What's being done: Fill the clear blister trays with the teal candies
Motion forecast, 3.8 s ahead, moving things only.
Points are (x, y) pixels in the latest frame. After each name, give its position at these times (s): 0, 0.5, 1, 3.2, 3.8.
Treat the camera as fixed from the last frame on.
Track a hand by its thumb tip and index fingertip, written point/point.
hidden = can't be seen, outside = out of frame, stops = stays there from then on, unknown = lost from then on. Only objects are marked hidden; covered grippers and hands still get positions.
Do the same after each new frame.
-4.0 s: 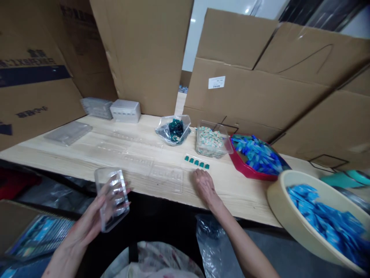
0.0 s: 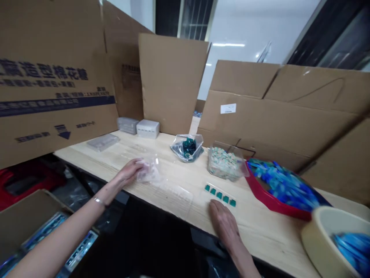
clear blister tray: (149, 169) (157, 164) stops
clear blister tray: hidden hidden hidden (118, 146) (128, 180)
left hand: (146, 165)/(145, 159) (144, 155)/(141, 149) (150, 143)/(150, 142) (117, 146)/(117, 148) (128, 193)/(127, 183)

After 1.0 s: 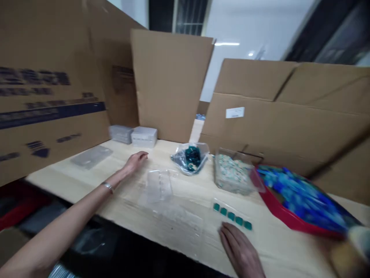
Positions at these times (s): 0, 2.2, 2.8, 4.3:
clear blister tray: hidden (108, 169) (123, 226) outside
left hand: (148, 156)/(148, 154) (107, 171)/(107, 171) (123, 251)/(121, 228) outside/(92, 268)
right hand: (228, 239)/(221, 230) (192, 217)/(192, 204) (124, 232)/(131, 223) outside/(112, 271)

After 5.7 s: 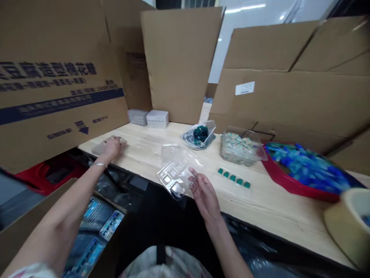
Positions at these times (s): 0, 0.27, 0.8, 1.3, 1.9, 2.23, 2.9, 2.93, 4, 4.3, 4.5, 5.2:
clear blister tray: (180, 173) (181, 166) (185, 172) (185, 181) (208, 175) (211, 174) (230, 174) (230, 174) (238, 174) (236, 174) (235, 173) (234, 171)
left hand: (132, 141)/(128, 141) (157, 161)/(165, 160) (177, 174)/(176, 169) (177, 178)/(175, 173) (191, 168)/(196, 164) (200, 172)/(203, 165) (213, 160)/(218, 161) (213, 158)/(220, 161) (223, 160)/(227, 160) (221, 160)/(226, 161) stops
right hand: (200, 177)/(199, 177) (198, 176)/(196, 176) (240, 198)/(234, 197) (237, 195)/(233, 188) (229, 175)/(231, 166) (233, 177)/(235, 168) (259, 155)/(254, 153) (259, 152)/(254, 151) (231, 143)/(229, 146) (232, 145)/(231, 146) (232, 145)/(230, 144) (231, 148)/(230, 146)

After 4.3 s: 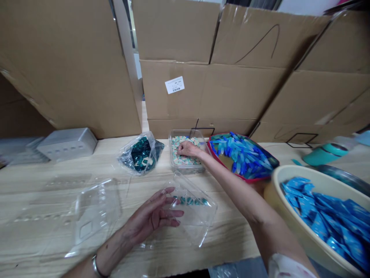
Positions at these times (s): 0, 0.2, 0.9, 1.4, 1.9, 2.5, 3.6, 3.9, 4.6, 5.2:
clear blister tray: (187, 208) (186, 207) (184, 205) (184, 204) stops
right hand: (180, 153)/(180, 155) (181, 153)/(179, 152) (180, 157)/(179, 154) (180, 151)/(180, 151) (181, 153)/(178, 153) (182, 156)/(179, 154) (177, 161)/(176, 159) (177, 159)/(177, 157) (177, 163)/(178, 161) (181, 159)/(182, 156)

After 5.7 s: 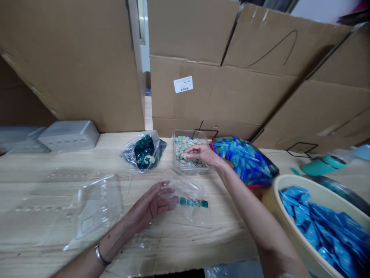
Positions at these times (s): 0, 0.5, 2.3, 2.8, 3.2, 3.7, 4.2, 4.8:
clear blister tray: (183, 195) (178, 197) (185, 204) (183, 200) (180, 189) (182, 187) (178, 194) (174, 204)
small white and green packet: (185, 155) (171, 177) (166, 192) (164, 190) (162, 190) (162, 190) (159, 185) (153, 206)
left hand: (161, 185)/(169, 182) (157, 185)/(170, 183) (163, 187)/(172, 186) (161, 185)/(171, 184) (159, 186)/(169, 184) (158, 185)/(169, 183) (155, 182)/(166, 179) (152, 209)/(159, 195)
right hand: (186, 157)/(185, 154) (175, 180)/(173, 174) (186, 160)/(187, 161) (188, 157)/(188, 162) (166, 198)/(165, 198) (167, 199)/(164, 198) (202, 190)/(203, 194) (243, 153)/(236, 149)

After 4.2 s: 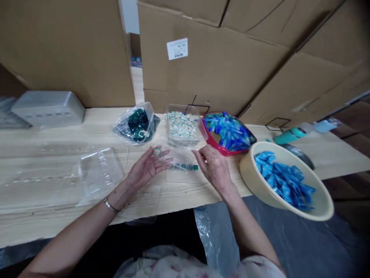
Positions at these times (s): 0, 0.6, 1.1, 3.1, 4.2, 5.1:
clear blister tray: (175, 158) (172, 165) (179, 167) (195, 181) (145, 181) (182, 196)
small white and green packet: (158, 152) (154, 167) (161, 170) (181, 185) (131, 195) (164, 202)
blue plastic stick: hidden hidden hidden (203, 168) (150, 164) (183, 176)
light blue sachet: hidden hidden hidden hidden (154, 183) (182, 198)
left hand: (154, 149)/(163, 147) (154, 169)/(159, 159) (160, 172)/(165, 166) (180, 188)/(180, 176) (126, 200)/(127, 187) (166, 209)/(157, 187)
right hand: (195, 153)/(196, 157) (231, 124)/(225, 122) (214, 128)/(213, 128) (272, 166)/(268, 166) (195, 189)/(192, 187) (199, 197)/(204, 194)

